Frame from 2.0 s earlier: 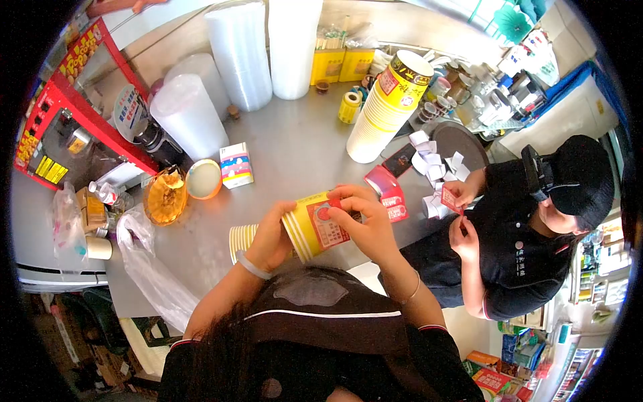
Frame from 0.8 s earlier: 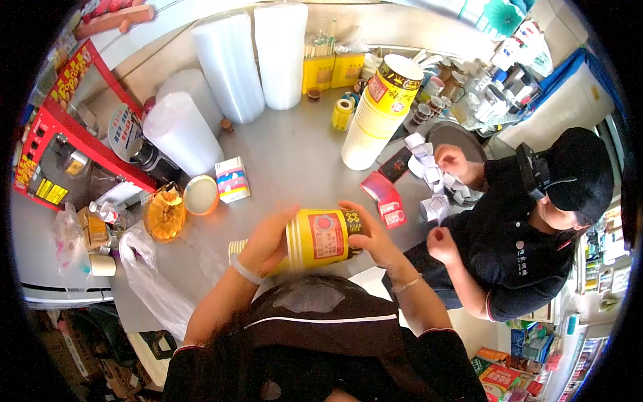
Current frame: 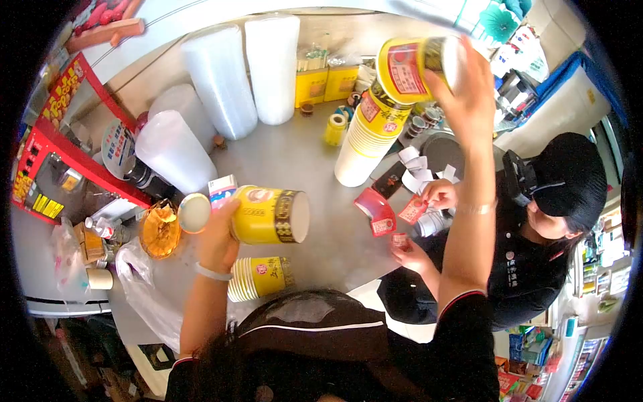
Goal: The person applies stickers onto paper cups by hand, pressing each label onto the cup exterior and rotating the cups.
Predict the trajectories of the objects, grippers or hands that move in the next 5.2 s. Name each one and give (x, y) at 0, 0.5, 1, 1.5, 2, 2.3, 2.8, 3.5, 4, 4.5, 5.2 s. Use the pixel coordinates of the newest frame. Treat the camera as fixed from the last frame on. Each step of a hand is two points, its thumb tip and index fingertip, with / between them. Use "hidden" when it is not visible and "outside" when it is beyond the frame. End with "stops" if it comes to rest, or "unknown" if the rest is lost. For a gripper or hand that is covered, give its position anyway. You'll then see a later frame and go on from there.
short stack of yellow paper cups: (267, 215) (304, 229) (319, 249) (322, 254) (321, 249) (317, 243) (327, 241) hidden hidden hidden hidden
yellow paper cup: (420, 68) (390, 100) (390, 100) (390, 100) (390, 100) (390, 100) (390, 100) hidden hidden hidden hidden
yellow paper cup: hidden hidden hidden hidden hidden hidden (345, 244) (391, 94) (388, 101) stops
yellow paper cup: hidden hidden hidden hidden hidden hidden hidden (287, 216) (312, 232) (319, 246) (325, 245)
red sticker label: (405, 69) (375, 106) (375, 106) (375, 106) (375, 106) (375, 106) (375, 106) hidden hidden hidden hidden
red sticker label: hidden hidden (420, 219) (333, 239) (334, 240) (336, 243) (340, 249) (381, 92) (373, 102) stops
red sticker label: hidden hidden hidden hidden hidden hidden hidden hidden hidden (340, 249) (326, 239)
left hand: (234, 202)/(245, 195) (279, 217)/(287, 217) (296, 232)/(315, 239) (305, 248)/(319, 256) (319, 263)/(324, 258) (319, 272)/(322, 264) (308, 267)/(320, 254) (266, 221)/(271, 205) (295, 235)/(303, 225) (298, 246)/(308, 240) (320, 267)/(319, 238)
right hand: (428, 77)/(465, 42) (314, 251)/(325, 202) (434, 218)/(432, 220) (344, 241)/(342, 245) (338, 241)/(348, 229) (331, 251)/(334, 224) (351, 266)/(370, 214) (382, 87)/(397, 56) (428, 223)/(431, 223) (354, 243)/(350, 242) (340, 228)/(353, 217)

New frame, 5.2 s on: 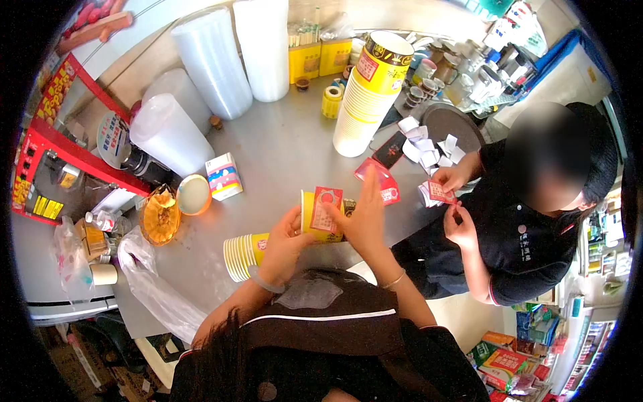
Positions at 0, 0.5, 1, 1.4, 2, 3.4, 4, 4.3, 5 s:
stack of nested yellow paper cups: (247, 255) (247, 255) (247, 255) (250, 252) (304, 228) (311, 238) (309, 236) (309, 234) (316, 228)
yellow paper cup: (325, 215) (320, 216) (426, 41) (376, 60) (383, 60) stops
red sticker label: (327, 209) (363, 134) (412, 33) (356, 61) (362, 63) stops
red sticker label: hidden hidden hidden hidden hidden (357, 234) (335, 232) (333, 230) (331, 226)
left hand: (321, 236)/(318, 206) (314, 236)/(315, 204) (235, 211)/(225, 192) (233, 257)/(232, 250) (284, 249)/(289, 223) (302, 248)/(301, 236) (307, 259)/(302, 244) (308, 262)/(303, 247) (302, 249)/(299, 234)
right hand: (340, 194)/(353, 182) (320, 239)/(315, 205) (432, 58)/(479, 22) (365, 62)/(387, 31) (339, 210)/(322, 216) (369, 224)/(364, 224) (341, 226)/(350, 220) (333, 230)/(336, 205) (349, 244)/(354, 198)

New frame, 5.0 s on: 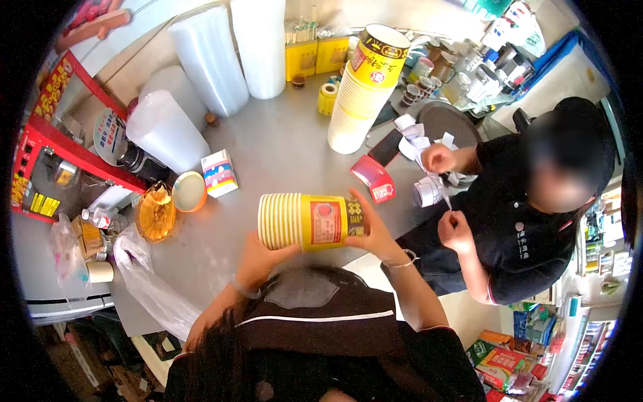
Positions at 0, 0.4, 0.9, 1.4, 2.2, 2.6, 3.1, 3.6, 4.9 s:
stack of nested yellow paper cups: (309, 222) (274, 213) (282, 205) (301, 220) (310, 219) (302, 226) (305, 229) (309, 226) (311, 212)
yellow paper cup: (333, 222) (348, 210) (386, 37) (381, 52) stops
red sticker label: (325, 222) (342, 206) (371, 37) (360, 54) stops
red sticker label: hidden hidden hidden hidden (419, 196) (334, 230) (326, 230) (329, 222) (328, 219)
left hand: (296, 245)/(294, 229) (264, 233)/(259, 212) (262, 225)/(259, 202) (269, 203)/(283, 200) (296, 230)/(297, 218) (293, 225)/(295, 219) (296, 223)/(300, 217) (297, 222)/(301, 214) (301, 227)/(302, 206)
right hand: (343, 240)/(349, 194) (360, 227)/(371, 191) (387, 35)/(402, 12) (339, 216)/(337, 183) (432, 194)/(432, 198) (342, 226)/(344, 226) (332, 223)/(340, 222) (338, 218)/(356, 194) (347, 224)/(359, 179)

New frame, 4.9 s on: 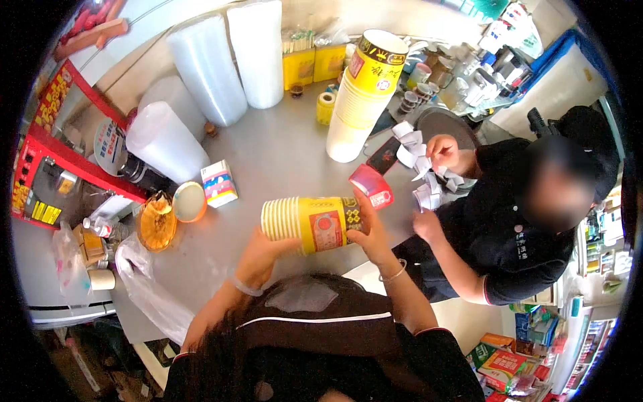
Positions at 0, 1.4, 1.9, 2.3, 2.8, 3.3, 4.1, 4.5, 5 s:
stack of nested yellow paper cups: (309, 223) (293, 206) (313, 222) (307, 222) (304, 226) (306, 222) (308, 221) (274, 215) (266, 202)
yellow paper cup: (331, 223) (378, 58) (378, 58) (378, 58) (378, 58) (378, 58) (378, 58) (378, 58) hidden
yellow paper cup: hidden hidden hidden hidden hidden hidden (329, 221) (347, 203) (373, 54)
red sticker label: (327, 230) (368, 65) (368, 65) (368, 65) (368, 65) (368, 65) (368, 65) (368, 65) hidden
red sticker label: hidden hidden hidden (415, 207) (330, 225) (324, 220) (323, 219) (344, 202) (358, 54)
left hand: (299, 240)/(300, 219) (285, 246)/(278, 219) (303, 250)/(302, 230) (301, 246)/(299, 237) (303, 252)/(301, 242) (302, 245)/(303, 235) (296, 242)/(298, 224) (264, 219)/(262, 206) (260, 223)/(258, 207)
right hand: (344, 235)/(356, 190) (328, 214)/(331, 171) (392, 233)/(415, 212) (422, 197)/(417, 204) (334, 221)/(335, 222) (331, 217)/(345, 192) (338, 235)/(349, 195) (360, 221)/(379, 181) (369, 49)/(386, 28)

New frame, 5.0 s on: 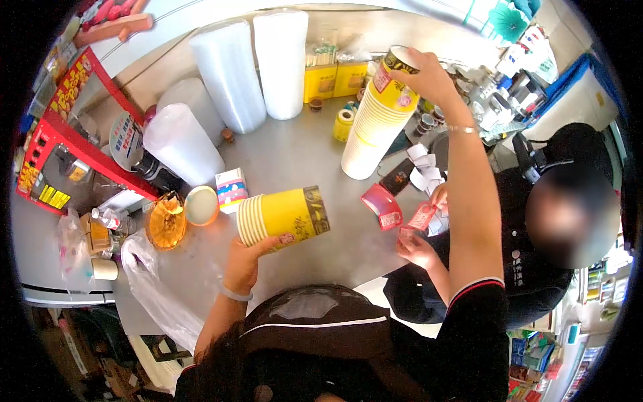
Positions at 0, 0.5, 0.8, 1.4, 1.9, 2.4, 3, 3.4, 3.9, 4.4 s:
stack of nested yellow paper cups: (282, 217) (311, 227) (324, 237) (322, 248) (319, 244) (317, 232) (286, 220) (276, 214) (308, 229) (317, 252)
yellow paper cup: hidden hidden hidden hidden hidden hidden (352, 214) (400, 79) stops
red sticker label: hidden hidden (429, 227) (343, 246) (333, 233) (323, 221) (347, 207) (381, 78) stops
left hand: (275, 237)/(274, 221) (305, 249)/(306, 238) (314, 263)/(315, 253) (317, 280)/(319, 269) (317, 278)/(318, 265) (302, 246)/(304, 234) (282, 226)/(278, 210) (260, 221)/(257, 206) (297, 242)/(300, 231) (301, 267)/(305, 252)
right hand: (392, 74)/(410, 53) (429, 238)/(433, 234) (436, 224)/(430, 228) (346, 242)/(352, 243) (331, 259)/(334, 235) (328, 283)/(321, 245) (365, 229)/(393, 191) (392, 73)/(410, 43) (440, 205)/(446, 209) (434, 225)/(430, 218)

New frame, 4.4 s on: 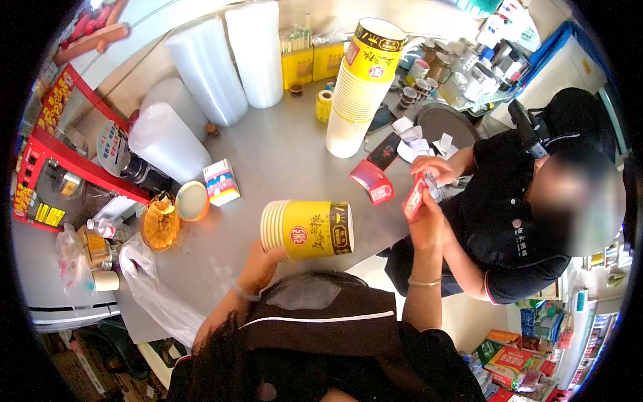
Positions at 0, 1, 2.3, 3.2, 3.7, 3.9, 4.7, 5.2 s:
stack of nested yellow paper cups: (305, 229) (314, 232) (308, 211) (238, 178) (274, 210) (297, 207) (300, 238) (300, 230)
yellow paper cup: hidden hidden (322, 211) (405, 1) (374, 47) stops
red sticker label: (414, 199) (336, 229) (314, 207) outside (350, 45) hidden hidden hidden
red sticker label: hidden hidden hidden hidden hidden (413, 190) (319, 235) (303, 218)
left hand: (291, 245)/(294, 230) (314, 268)/(315, 249) (288, 229)/(289, 219) (224, 195)/(217, 178) (261, 218)/(260, 203) (291, 228)/(291, 215) (289, 234)/(299, 229) (309, 250)/(303, 228)
right hand: (424, 191)/(420, 185) (339, 219)/(348, 204) (337, 218)/(345, 183) (411, 8)/outside (431, 151)/(441, 151) (421, 183)/(430, 188) (326, 226)/(330, 228) (310, 238)/(314, 210)

